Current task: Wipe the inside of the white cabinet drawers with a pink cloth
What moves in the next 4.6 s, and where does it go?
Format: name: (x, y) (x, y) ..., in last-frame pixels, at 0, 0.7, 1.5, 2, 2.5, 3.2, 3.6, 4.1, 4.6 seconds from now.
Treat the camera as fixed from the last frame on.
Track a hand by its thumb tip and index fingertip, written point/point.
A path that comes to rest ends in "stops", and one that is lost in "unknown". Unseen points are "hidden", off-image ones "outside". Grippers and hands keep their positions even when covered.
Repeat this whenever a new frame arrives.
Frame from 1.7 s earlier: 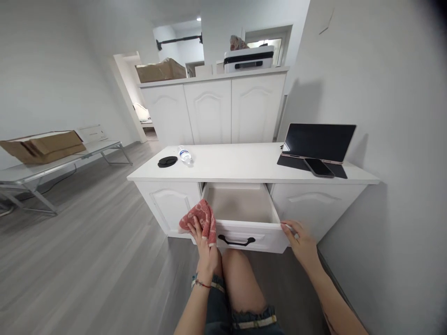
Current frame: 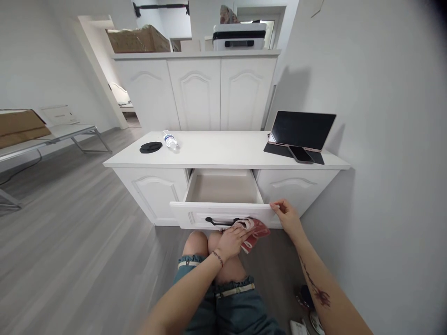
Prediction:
pink patterned cloth: (250, 231) (191, 228) (231, 220) (245, 217) (193, 215) (186, 228) (188, 232) (157, 260) (162, 265)
white drawer with black handle: (222, 207) (223, 207) (223, 200) (222, 202) (226, 207) (225, 207) (225, 206) (226, 196) (225, 188)
left hand: (245, 242)/(255, 231) (185, 237)/(198, 227) (228, 232)/(240, 220) (240, 231)/(252, 218) (192, 229)/(199, 213) (190, 237)/(190, 222) (192, 242)/(194, 228) (143, 266)/(146, 257) (141, 264)/(152, 253)
right hand: (271, 204)/(273, 207) (271, 204)/(273, 206) (271, 204)/(273, 206) (272, 204)/(273, 207) (273, 204)/(274, 204) (226, 228)/(221, 223) (225, 226)/(222, 224) (224, 207)/(222, 207) (223, 194)/(223, 194)

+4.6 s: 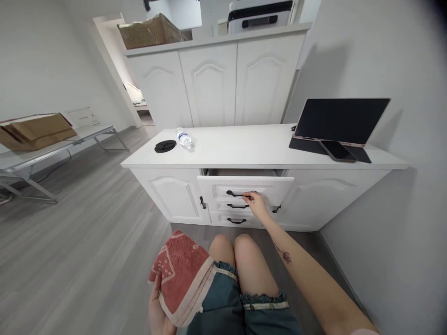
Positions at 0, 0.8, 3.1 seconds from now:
pink patterned cloth: (183, 276) (185, 289) hidden
left hand: (161, 273)/(172, 264) (164, 289)/(174, 280) unknown
right hand: (243, 196)/(242, 196) (242, 187)/(241, 185) (244, 227)/(240, 221)

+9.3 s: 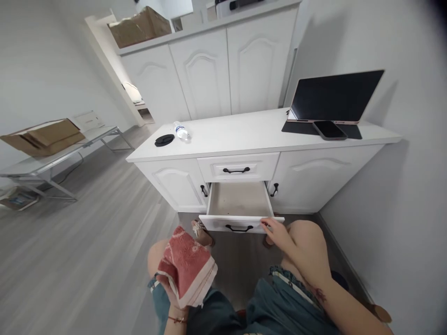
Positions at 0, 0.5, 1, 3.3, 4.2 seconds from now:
pink patterned cloth: (186, 266) (195, 248) (210, 224) hidden (243, 221)
left hand: (182, 263)/(182, 248) (191, 250)/(192, 237) (225, 226)/(213, 218) unknown
right hand: (259, 226)/(258, 220) (277, 223)/(274, 219) (274, 223)/(273, 217) (274, 212)/(272, 214) (274, 210)/(272, 214)

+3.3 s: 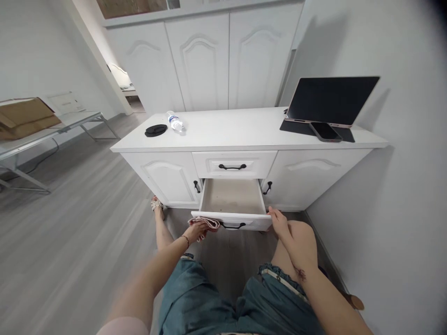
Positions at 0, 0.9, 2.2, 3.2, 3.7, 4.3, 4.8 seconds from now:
pink patterned cloth: hidden (237, 219) (200, 221) (221, 255) (217, 253) (214, 247) (216, 248)
white drawer with black handle: (233, 213) (238, 204) (236, 208) (230, 201) (233, 191) (232, 174) (232, 170)
right hand: (269, 210)/(267, 212) (269, 209)/(266, 212) (271, 208)/(269, 216) (238, 232)/(234, 225) (234, 219)/(231, 218) (233, 196)/(231, 197) (232, 193)/(229, 187)

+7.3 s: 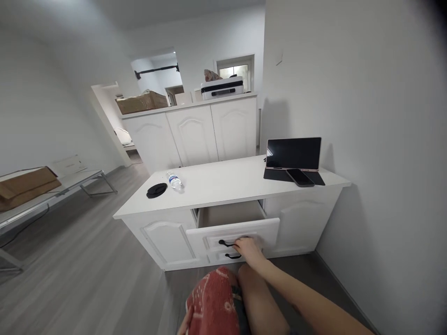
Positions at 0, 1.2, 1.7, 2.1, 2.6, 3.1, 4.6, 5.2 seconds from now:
pink patterned cloth: (213, 303) hidden hidden hidden (218, 218) (239, 216) (247, 217) (251, 230)
white drawer with black handle: (234, 232) hidden (240, 252) (239, 252) (237, 252) hidden (236, 254) (235, 252)

